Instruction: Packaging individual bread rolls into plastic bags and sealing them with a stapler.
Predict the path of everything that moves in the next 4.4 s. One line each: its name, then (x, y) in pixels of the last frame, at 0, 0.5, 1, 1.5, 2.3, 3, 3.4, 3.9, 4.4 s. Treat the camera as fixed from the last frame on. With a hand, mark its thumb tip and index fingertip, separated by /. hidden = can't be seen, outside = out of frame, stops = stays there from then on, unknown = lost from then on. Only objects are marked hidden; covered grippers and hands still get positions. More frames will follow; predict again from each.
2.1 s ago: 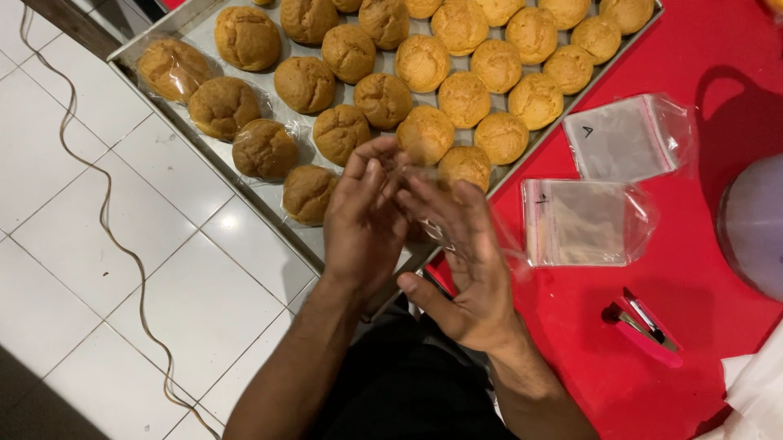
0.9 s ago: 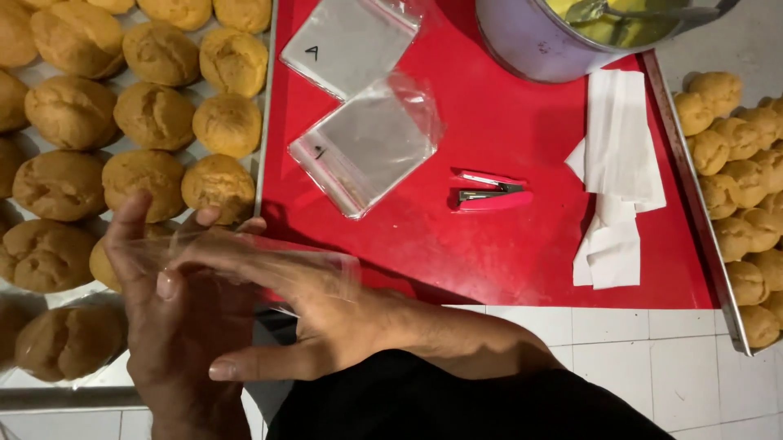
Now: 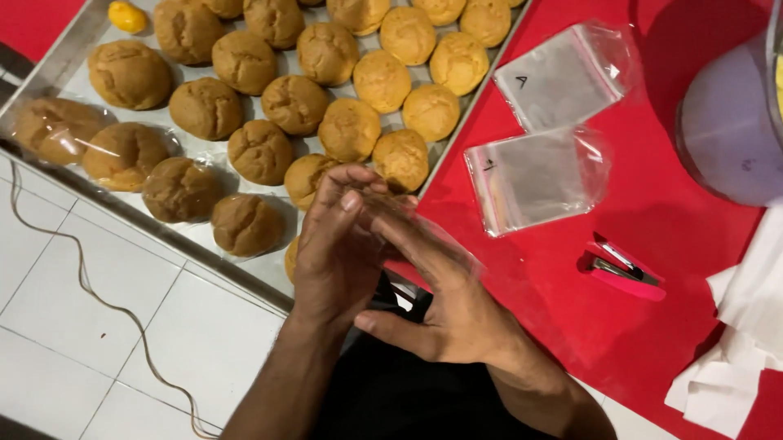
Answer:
clear plastic bag: (414, 230) (361, 231) (318, 227) (251, 235) (143, 269) (178, 258) (167, 262) (236, 249) (280, 227)
golden bread roll: (296, 259) (296, 259) (296, 259) (296, 259) (303, 275) (312, 301) (340, 311) (360, 324) (376, 305)
left hand: (355, 198)/(367, 179) (292, 188)/(318, 174) (243, 189)/(274, 179) (141, 208)/(186, 190) outside/(55, 236) (50, 239)/(92, 221) (46, 246)/(81, 221) (107, 221)/(146, 200) (166, 193)/(195, 181)
right hand: (357, 315)/(361, 206) (360, 343)/(358, 237) (360, 365)/(353, 264) (342, 313)/(341, 282) (304, 279)/(280, 244) (312, 315)/(304, 263) (359, 310)/(357, 270) (388, 324)/(379, 274) (405, 303)/(397, 252)

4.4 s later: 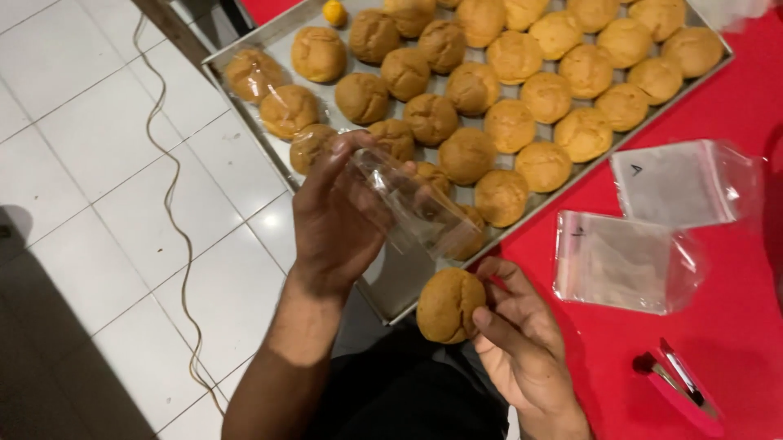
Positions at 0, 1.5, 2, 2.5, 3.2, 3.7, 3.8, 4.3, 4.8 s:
clear plastic bag: (414, 204) (434, 221) (448, 235) (448, 227) (458, 237) (466, 240) (470, 240) (466, 236) (469, 232)
golden bread roll: (450, 306) (460, 275) (459, 268) (471, 263) (462, 259) (467, 250) (468, 247) (460, 240) (463, 230)
left hand: (348, 144)/(369, 144) (395, 183)/(403, 166) (412, 187)/(419, 171) (403, 178)/(415, 167) (427, 189)/(435, 175) (445, 198)/(449, 180) (448, 201)/(452, 178) (459, 217)/(451, 168) (465, 229)/(467, 180)
right hand: (476, 314)/(482, 269) (482, 288)/(498, 280) (476, 291)/(496, 281) (490, 288)/(506, 288) (482, 282)/(493, 274) (478, 281)/(497, 284) (480, 276)/(496, 288) (473, 274)/(496, 292) (474, 269)/(504, 220)

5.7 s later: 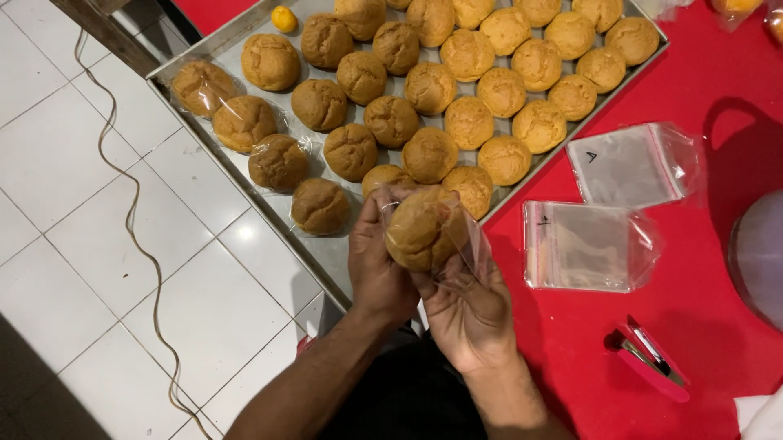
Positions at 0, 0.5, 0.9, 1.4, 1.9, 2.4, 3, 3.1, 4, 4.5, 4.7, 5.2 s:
clear plastic bag: (434, 232) (438, 229) (438, 230) (436, 228) (449, 225) (457, 227) (446, 229) stops
golden bread roll: (426, 229) (433, 226) (431, 227) (433, 228) (447, 225) (454, 226) (439, 226) stops
left hand: (384, 200)/(405, 203) (364, 223)/(399, 179) (401, 245)/(422, 183) (380, 208)/(422, 183) (388, 241)/(443, 190) (390, 246)/(446, 170) (394, 187)/(409, 185) (396, 218)/(422, 176) (414, 250)/(453, 188) (427, 266)/(451, 188) (427, 270)/(456, 187) (420, 255)/(465, 186)
right hand: (444, 271)/(454, 212) (459, 255)/(465, 217) (453, 260)/(463, 208) (456, 261)/(460, 200) (468, 270)/(460, 213) (474, 263)/(468, 220) (459, 265)/(454, 192) (455, 261)/(461, 192) (465, 260)/(454, 208) (470, 260)/(465, 211) (470, 262)/(455, 221) (457, 270)/(452, 215)

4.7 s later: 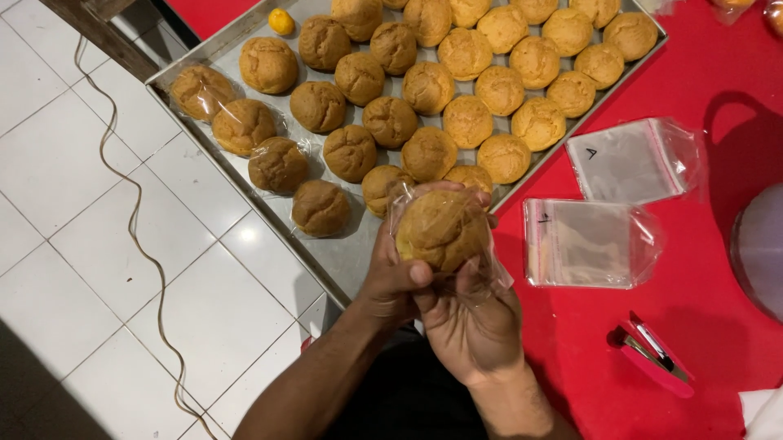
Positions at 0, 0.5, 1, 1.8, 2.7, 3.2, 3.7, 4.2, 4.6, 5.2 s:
clear plastic bag: (447, 232) (445, 233) (443, 235) (496, 281) (564, 343) (572, 341) (554, 340) (564, 316) (561, 318) (545, 315)
golden bread roll: (440, 230) (438, 230) (440, 231) (483, 276) (555, 339) (565, 337) (546, 346) (555, 323) (557, 331) (539, 325)
left hand: (427, 272)/(456, 188) (420, 256)/(464, 187) (426, 263)/(473, 200) (460, 307)/(457, 215) (584, 390)/(584, 305) (588, 376)/(586, 304) (545, 343)/(540, 318) (546, 318)/(535, 294) (552, 305)/(549, 295) (536, 292)/(529, 296)
right hand: (471, 262)/(455, 221) (457, 270)/(452, 216) (463, 271)/(457, 218) (512, 296)/(476, 236) (571, 345)/(552, 302) (588, 341)/(568, 307) (564, 343)/(563, 327) (613, 339)/(617, 316) (589, 332)/(582, 303) (573, 323)/(558, 304)

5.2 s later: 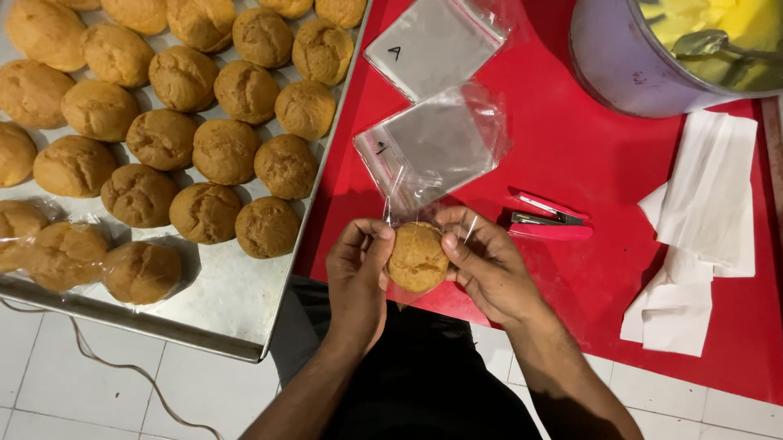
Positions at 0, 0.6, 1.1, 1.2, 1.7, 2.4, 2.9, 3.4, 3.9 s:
clear plastic bag: (418, 244) (413, 243) (407, 246) (407, 248) stops
golden bread roll: (417, 257) (413, 257) (410, 262) (411, 265) (406, 265) stops
left hand: (392, 230)/(392, 236) (382, 231)/(382, 241) (372, 211)/(378, 211) (375, 209)/(372, 207) (379, 205)/(377, 201) (393, 208)/(407, 221) (373, 209)/(367, 192) (371, 207)/(372, 205) (365, 195)/(369, 201)
right hand: (447, 236)/(435, 222) (444, 238)/(430, 224) (433, 249)/(430, 228) (437, 249)/(431, 230) (436, 254)/(432, 236) (433, 250)/(430, 231) (433, 249)/(431, 233) stops

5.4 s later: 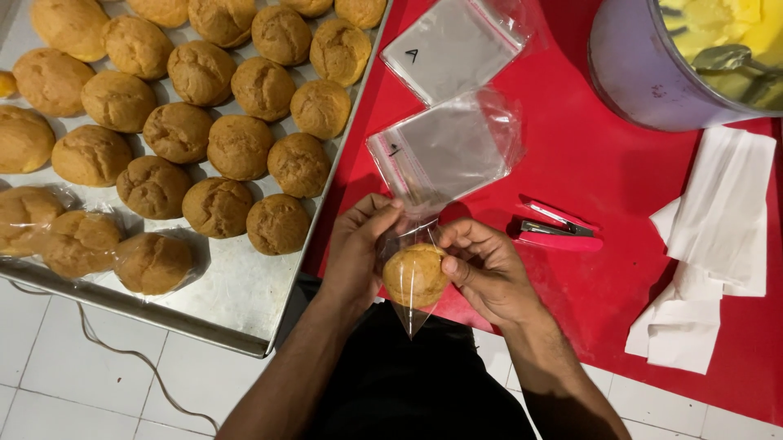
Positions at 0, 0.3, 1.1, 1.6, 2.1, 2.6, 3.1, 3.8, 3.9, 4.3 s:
clear plastic bag: (414, 266) (422, 275) (427, 267) (428, 250) (433, 245) (432, 246) (432, 246) (434, 245) (434, 245) (439, 247)
golden bread roll: (416, 275) (425, 275) (430, 271) (429, 254) (432, 250) (431, 249) (431, 251) (433, 251) stops
left hand: (399, 201)/(397, 211) (427, 226)/(418, 236) (428, 236)/(426, 221) (409, 231)/(431, 221) (422, 229)/(443, 226) (413, 228)/(434, 227) (415, 232)/(432, 224) (421, 234)/(437, 223) (422, 234)/(437, 222) (421, 228)/(436, 214)
right hand: (444, 261)/(444, 245) (454, 259)/(454, 244) (457, 250)/(455, 235) (453, 235)/(453, 224) (458, 229)/(460, 221) (470, 215)/(460, 219) (470, 214)/(460, 224) (468, 212)/(471, 215) (470, 211)/(473, 214) (476, 212)/(481, 215)

